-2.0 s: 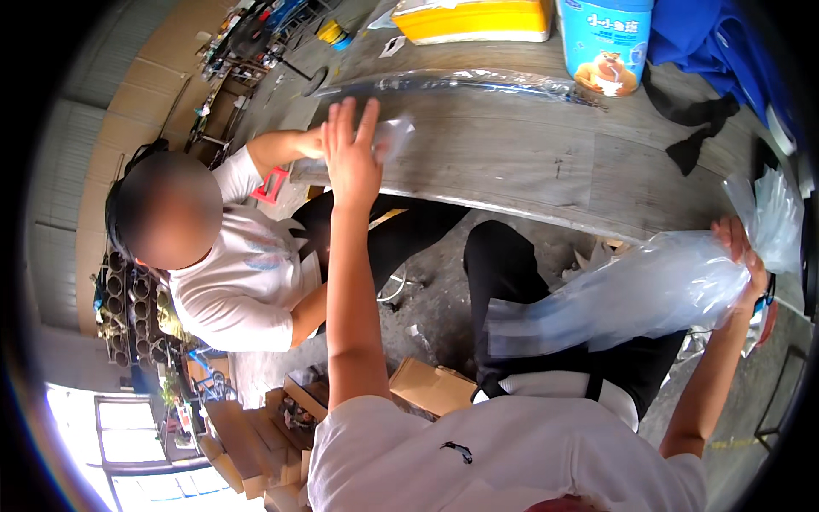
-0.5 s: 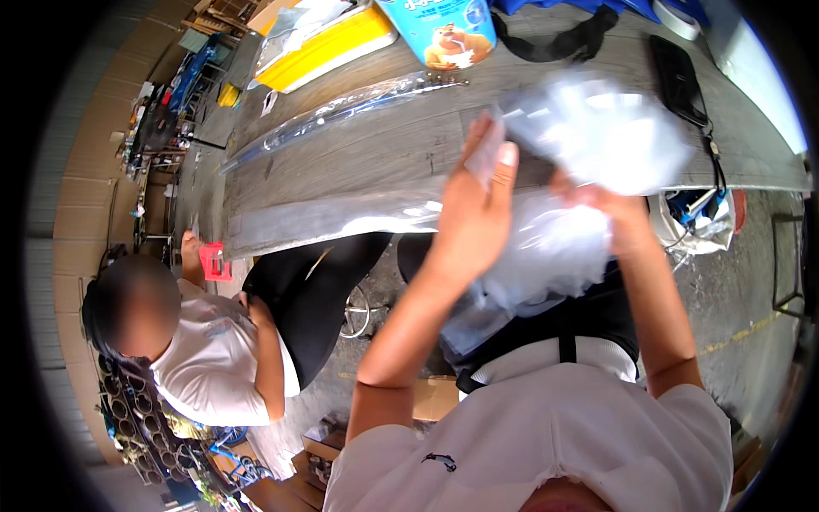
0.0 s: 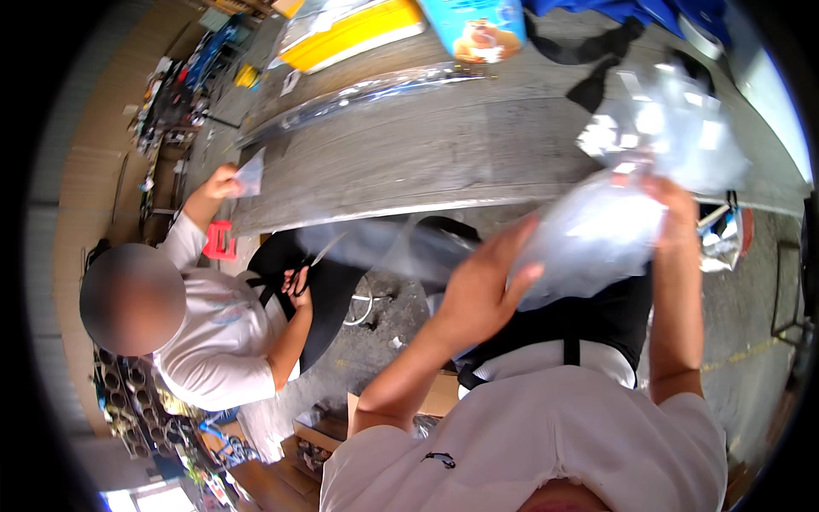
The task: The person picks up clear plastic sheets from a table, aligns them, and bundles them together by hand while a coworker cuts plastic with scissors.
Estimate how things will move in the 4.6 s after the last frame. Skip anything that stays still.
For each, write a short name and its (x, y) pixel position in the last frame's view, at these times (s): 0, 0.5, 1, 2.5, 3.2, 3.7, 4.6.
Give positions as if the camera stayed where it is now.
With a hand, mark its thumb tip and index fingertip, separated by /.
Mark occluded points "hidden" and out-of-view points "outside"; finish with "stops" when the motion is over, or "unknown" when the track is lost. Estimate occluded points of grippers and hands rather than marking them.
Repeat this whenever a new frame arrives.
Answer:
bundle of clear plastic sleeves: (608, 218) (608, 231) (609, 229) (578, 255) (595, 234) (599, 232) (606, 231)
clear plastic sleeve: (250, 174) (250, 174) (313, 170) hidden hidden hidden hidden
clear plastic sleeve: hidden hidden hidden hidden (278, 194) (334, 172) (358, 180)
left hand: (538, 269)/(526, 223) (288, 212)/(232, 194) (374, 144)/(368, 129) (563, 181)/(552, 127) (283, 200)/(234, 178) (402, 140)/(393, 120) (436, 141)/(434, 115)
right hand: (648, 187)/(624, 168) (699, 175)/(688, 190) (690, 184)/(669, 147) (548, 223)/(542, 150) (687, 171)/(679, 179) (680, 184)/(672, 193) (673, 191)/(664, 193)

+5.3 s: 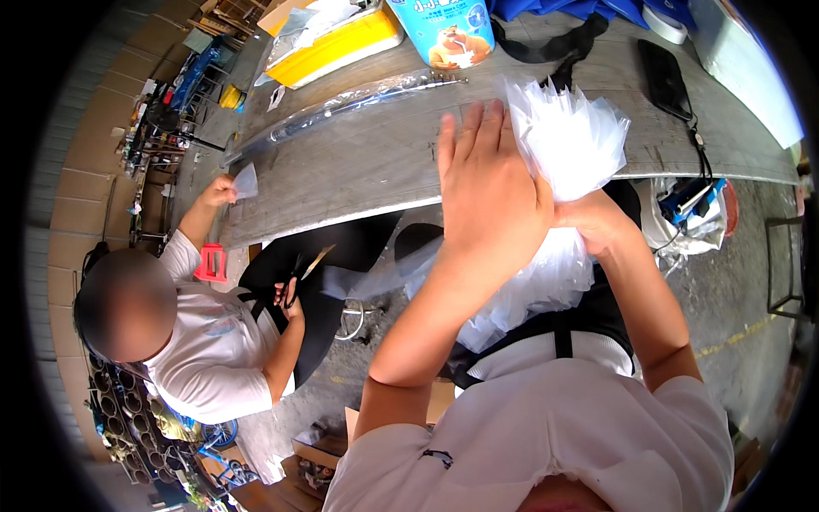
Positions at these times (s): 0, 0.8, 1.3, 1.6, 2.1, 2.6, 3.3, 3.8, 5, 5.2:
bundle of clear plastic sleeves: (557, 243) (566, 213) (571, 209) (568, 206) (572, 211) (546, 231) (570, 216) (571, 208) (578, 209) (561, 209)
clear plastic sleeve: (244, 182) (272, 186) (316, 183) (336, 182) (331, 184) (390, 216) hidden hidden hidden hidden
clear plastic sleeve: hidden hidden hidden hidden hidden hidden (270, 196) (298, 174) (344, 182) (359, 195)
left hand: (534, 160)/(505, 110) (281, 185)/(260, 158) (402, 146)/(389, 139) (425, 148)/(411, 124) (426, 147)/(413, 124) (510, 139)/(494, 111) (348, 285)/(310, 258) (299, 167)/(296, 162) (416, 149)/(410, 124) (449, 124)/(460, 111)
right hand: (525, 208)/(515, 147) (647, 151)/(626, 143) (642, 158)/(619, 145) (641, 161)/(621, 149) (641, 163)/(618, 148) (533, 193)/(521, 146) (648, 140)/(641, 141) (636, 154)/(618, 147) (629, 160)/(602, 137) (601, 163)/(575, 126)

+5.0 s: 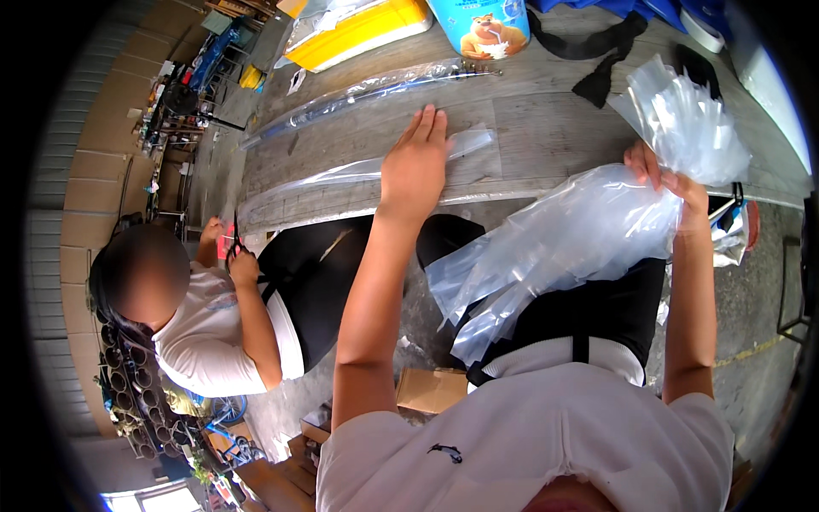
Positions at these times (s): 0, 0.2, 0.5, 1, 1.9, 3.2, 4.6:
bundle of clear plastic sleeves: (612, 220) (595, 220) (590, 254) (611, 217) (601, 222) (589, 247) (599, 217)
clear plastic sleeve: (369, 172) (385, 189) (410, 215) hidden hidden hidden hidden
clear plastic sleeve: hidden hidden hidden (271, 177) (349, 175) (422, 213) hidden
left hand: (446, 141)/(441, 114) (486, 120)/(496, 106) (572, 164)/(552, 117) (476, 332)/(463, 293) (430, 137)/(426, 117) (571, 160)/(552, 112) (431, 134)/(426, 112)
right hand: (669, 177)/(642, 146) (641, 177)/(615, 132) (569, 215)/(555, 147) (687, 150)/(679, 165) (680, 169)/(665, 171) (563, 216)/(551, 150) (675, 172)/(659, 168)

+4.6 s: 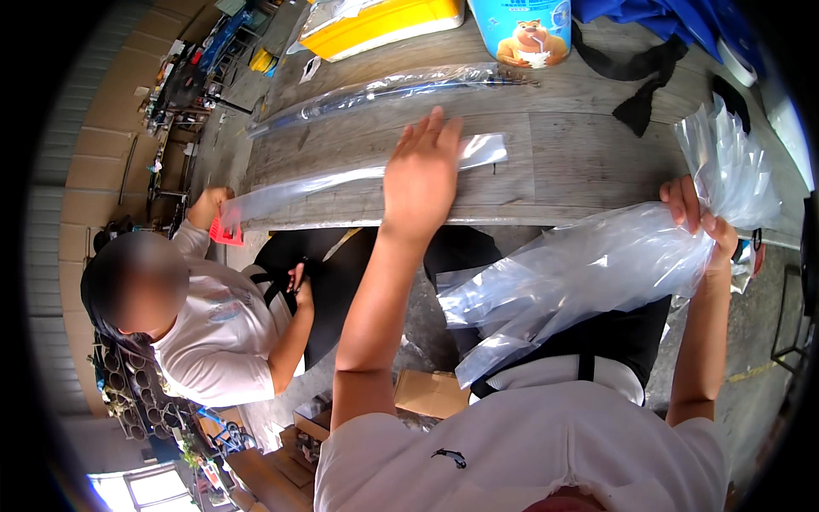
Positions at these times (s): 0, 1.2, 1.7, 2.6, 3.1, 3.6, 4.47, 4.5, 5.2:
bundle of clear plastic sleeves: (627, 253) (614, 283) (646, 257) (633, 259) stops
clear plastic sleeve: (365, 174) (445, 227) hidden hidden hidden hidden hidden hidden hidden
clear plastic sleeve: hidden hidden (264, 190) (339, 184) (378, 183) (378, 191) hidden hidden hidden
clear plastic sleeve: hidden hidden hidden hidden hidden hidden (267, 184) (267, 184) (302, 173)
left hand: (458, 144)/(455, 118) (604, 200)/(591, 154) (540, 337)/(527, 298) (390, 154)/(399, 131) (468, 156)/(462, 127) (474, 152)/(466, 123) (542, 343)/(537, 295) (530, 356)/(527, 311) (323, 164)/(326, 139)
right hand: (709, 220)/(692, 210) (606, 239)/(604, 174) (713, 212)/(695, 219) (717, 225)/(696, 203) (712, 230)/(693, 200) (709, 224)/(688, 189) (710, 211)/(693, 194) (720, 206)/(705, 188) (714, 219)/(700, 183)

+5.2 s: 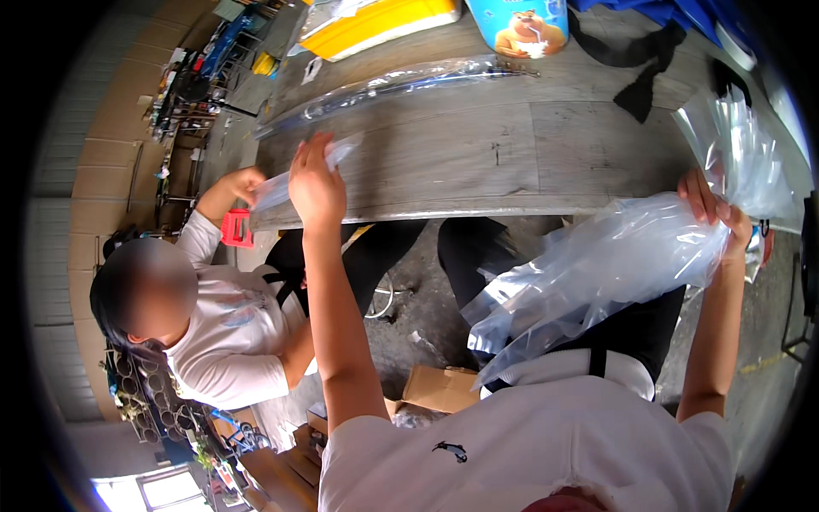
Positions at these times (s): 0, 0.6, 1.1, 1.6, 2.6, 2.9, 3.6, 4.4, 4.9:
bundle of clear plastic sleeves: (646, 247) (650, 250) (651, 253) (635, 295) (634, 251) (638, 250) (641, 249) (631, 285) (657, 256)
clear plastic sleeve: (307, 170) (392, 180) (400, 189) (475, 267) hidden hidden hidden hidden hidden
clear plastic sleeve: hidden hidden hidden hidden (305, 185) (337, 157) (381, 174) (466, 249) hidden
left hand: (328, 161)/(330, 136) (483, 146)/(479, 112) (498, 143)/(491, 111) (602, 219)/(617, 161) (307, 183)/(263, 157) (342, 147)/(339, 142) (473, 145)/(473, 111) (636, 223)/(621, 173) (562, 319)/(555, 277)
right hand: (723, 207)/(709, 170) (727, 218)/(715, 181) (718, 217)/(698, 168) (616, 272)/(601, 210) (728, 198)/(727, 216) (723, 207)/(720, 222) (724, 215)/(705, 176) (623, 257)/(616, 177) (732, 214)/(699, 180)

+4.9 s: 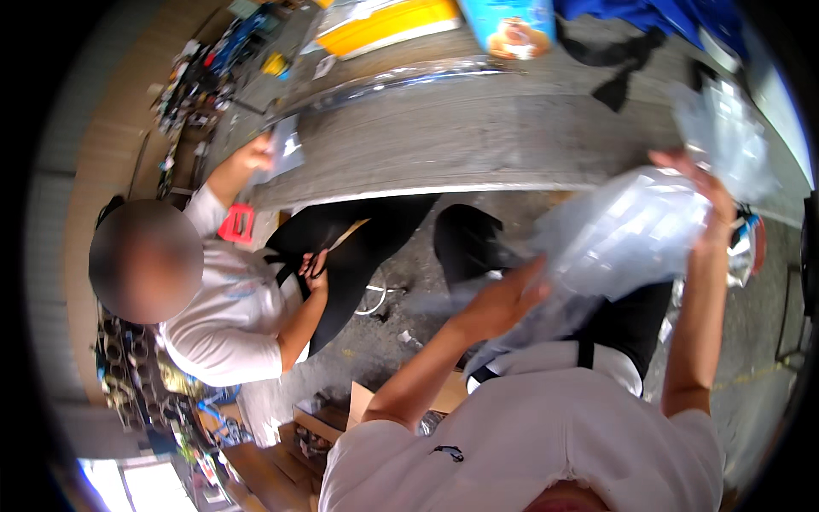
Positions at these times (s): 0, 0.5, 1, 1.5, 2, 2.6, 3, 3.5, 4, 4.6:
bundle of clear plastic sleeves: (633, 228) (626, 230) (631, 228) (629, 225) (631, 227) (603, 258) (618, 261) (633, 233) (615, 231) (626, 227)
clear plastic sleeve: (284, 147) (289, 149) (371, 133) (393, 140) (394, 152) (457, 207) (481, 220) (464, 260) hidden hidden
clear plastic sleeve: hidden hidden hidden hidden hidden hidden (287, 166) (287, 166) (287, 166) (366, 149)
left hand: (546, 295)/(541, 259) (312, 157)/(271, 130) (443, 119)/(440, 100) (472, 129)/(472, 100) (470, 127)/(471, 101) (518, 108)/(577, 102) (624, 192)/(603, 146) (579, 265)/(568, 205) (308, 200)/(246, 186) (435, 129)/(436, 104)
right hand: (703, 185)/(670, 158) (710, 178)/(709, 196) (710, 186)/(698, 177) (704, 193)/(696, 188) (700, 193)/(686, 186) (609, 211)/(606, 181) (602, 226)/(602, 170) (663, 194)/(636, 157) (705, 180)/(690, 154) (705, 187)/(691, 164)

